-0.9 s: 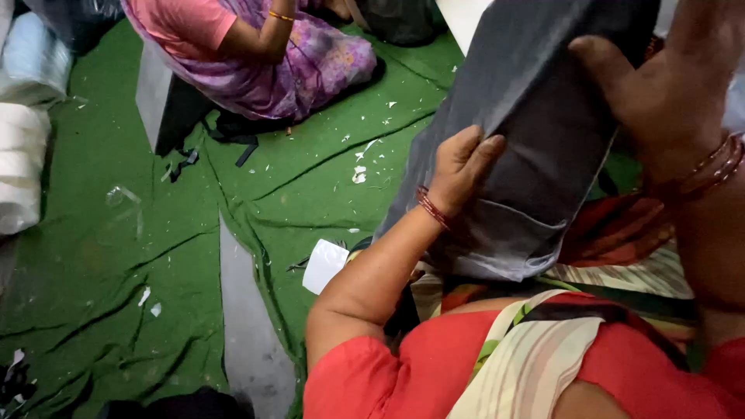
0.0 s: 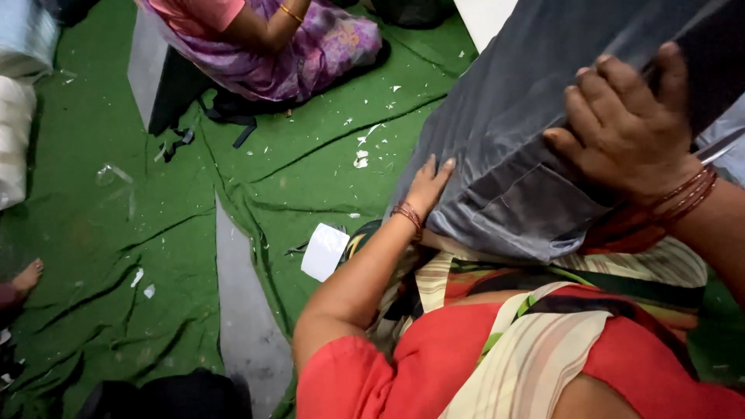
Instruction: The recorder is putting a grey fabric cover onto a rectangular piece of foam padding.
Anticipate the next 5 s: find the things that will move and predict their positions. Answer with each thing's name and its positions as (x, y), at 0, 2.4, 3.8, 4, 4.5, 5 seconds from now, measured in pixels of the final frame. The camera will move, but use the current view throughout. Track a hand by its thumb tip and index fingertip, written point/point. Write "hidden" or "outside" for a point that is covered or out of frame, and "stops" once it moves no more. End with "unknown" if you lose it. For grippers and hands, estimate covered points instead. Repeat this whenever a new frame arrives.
grey fabric cover: (541, 122) (584, 133) (465, 138) (435, 155) (459, 144) (504, 151)
cream foam padding wedge: hidden (526, 223) (321, 123) (307, 160) (320, 150) (367, 120)
left hand: (451, 164)/(431, 155) (486, 180)/(484, 177) (602, 213)/(597, 206) (576, 210)/(572, 185) (321, 160)/(298, 153) (349, 163)/(345, 124)

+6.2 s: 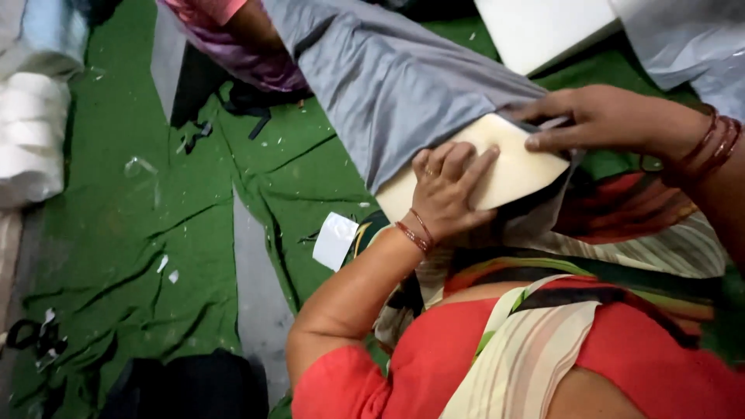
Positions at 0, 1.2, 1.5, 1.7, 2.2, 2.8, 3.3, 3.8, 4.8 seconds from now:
grey fabric cover: (402, 87) (464, 105) (474, 87) (485, 68) (532, 44) (487, 66) (494, 57) (560, 36) (502, 5)
cream foam padding wedge: (501, 163) (411, 172) (433, 160) (453, 137) (541, 120) (590, 146) (588, 139) (533, 120) (532, 78)
left hand: (495, 211)/(495, 148) (497, 176)/(499, 173) (523, 159)/(543, 138) (555, 138)/(574, 109) (513, 93)/(527, 55) (565, 128)/(585, 95) (565, 116)/(581, 92) (454, 75)/(445, 50) (485, 19)/(481, 4)
right hand: (531, 144)/(511, 114) (566, 208)/(561, 202) (599, 178)/(588, 165) (619, 125)/(609, 94) (600, 108)/(616, 53) (645, 111)/(652, 98) (641, 167)/(647, 153) (583, 137)/(598, 75) (588, 74)/(559, 26)

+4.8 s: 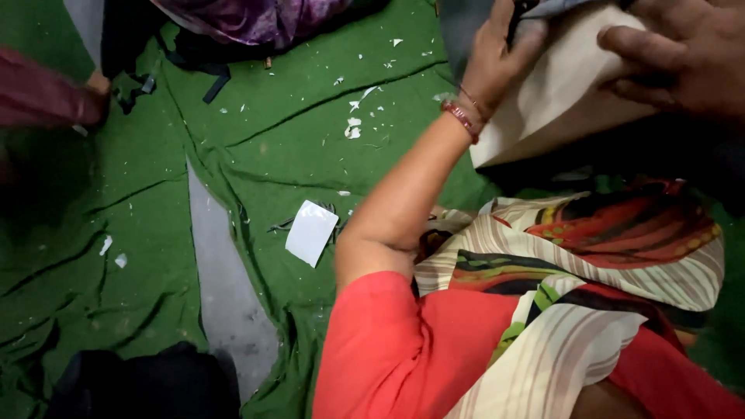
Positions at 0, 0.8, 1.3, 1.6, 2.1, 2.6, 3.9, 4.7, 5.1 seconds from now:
grey fabric cover: (547, 9) (562, 20) (531, 32) (534, 32) (557, 21) (604, 25) (560, 47) (400, 87) (399, 70)
cream foam padding wedge: (565, 87) (547, 118) (540, 123) (537, 132) (660, 61) (604, 80) (577, 123) (473, 143) (469, 151)
left hand: (525, 22)/(524, 6) (542, 56)/(540, 24) (522, 91)/(513, 74) (518, 99)/(514, 82) (532, 75)/(535, 54) (557, 70)/(538, 29) (564, 123)/(552, 89) (487, 171)/(453, 110) (468, 157)/(461, 115)
right hand: (621, 90)/(605, 38) (575, 86)/(570, 60) (556, 87)/(553, 66) (552, 97)/(542, 74) (544, 103)/(548, 80) (568, 163)/(551, 144) (598, 127)/(604, 94) (507, 112)/(507, 97) (515, 135)/(509, 131)

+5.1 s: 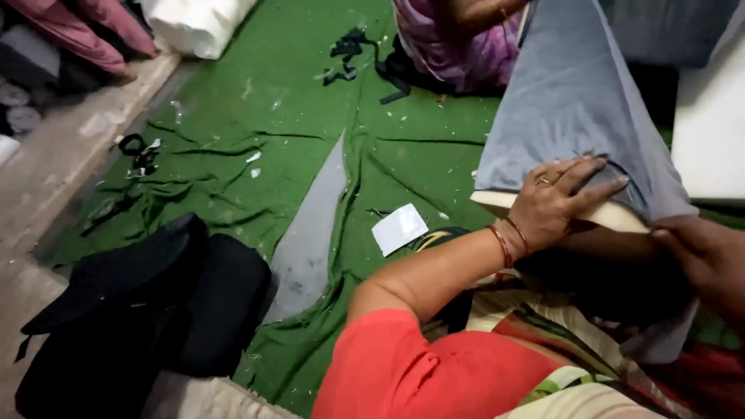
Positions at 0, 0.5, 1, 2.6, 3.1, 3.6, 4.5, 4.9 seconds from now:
grey fabric cover: (576, 116) (546, 115) (592, 175) (589, 168) (607, 164) (590, 175) (589, 167) (596, 170)
cream foam padding wedge: (605, 219) (533, 184) (544, 186) (672, 233) (608, 216) (547, 213) (522, 205) (525, 213)
left hand: (604, 221)/(625, 177) (532, 184)/(530, 137) (562, 202)/(577, 162) (683, 240)/(685, 210) (616, 221)/(627, 192) (551, 214)/(566, 185) (530, 213)/(540, 183) (535, 224)/(542, 191)
right hand: (663, 229)/(657, 223) (646, 204)/(643, 193) (737, 253)/(743, 252) unknown

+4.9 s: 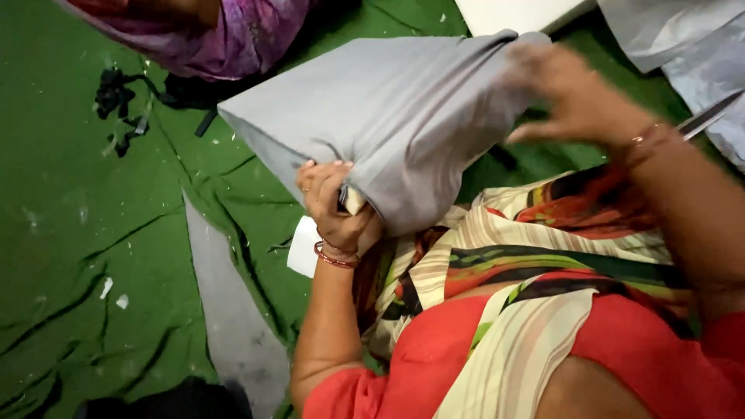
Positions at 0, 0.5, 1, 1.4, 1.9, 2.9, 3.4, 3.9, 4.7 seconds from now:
grey fabric cover: (378, 122) (375, 124) (382, 117) (380, 111) (379, 104) (367, 116) (371, 137) (364, 140) (383, 165)
cream foam padding wedge: (354, 201) (346, 215) (366, 197) (368, 188) (365, 185) hidden hidden hidden (487, 190)
left hand: (370, 201)/(350, 173) (362, 211)/(347, 183) (388, 190)/(362, 164) (391, 193)/(363, 156) (380, 189)/(359, 153) (373, 203)/(373, 200) (352, 212)/(358, 219) (323, 228)/(335, 228) (261, 244)/(273, 230)
right hand: (522, 131)/(513, 63) (446, 155)/(430, 123) (383, 264)/(392, 200) (375, 206)/(392, 187) (383, 191)/(395, 177) (377, 233)/(389, 226) (552, 13)/outside (513, 72)/(498, 70) (520, 110)/(513, 95)

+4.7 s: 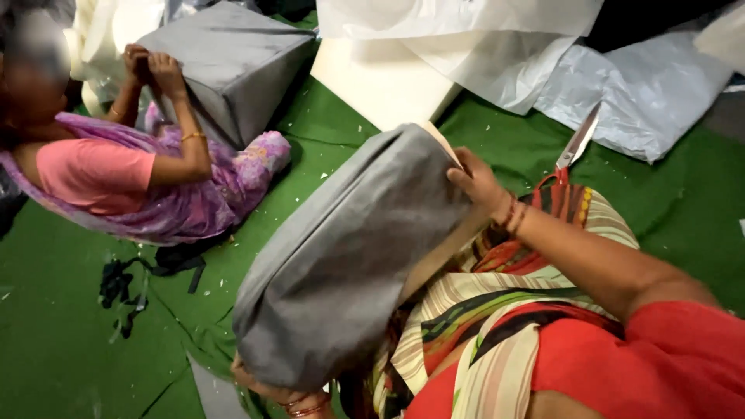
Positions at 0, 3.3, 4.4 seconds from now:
grey fabric cover: (349, 250) (412, 274) (401, 267)
cream foam padding wedge: (445, 244) (529, 288) (480, 324)
left hand: (254, 357)/(264, 339) (429, 236)/(423, 216) (378, 265)/(362, 243)
right hand: (450, 170)/(443, 159) (658, 181)/(678, 119) (450, 286)/(455, 252)

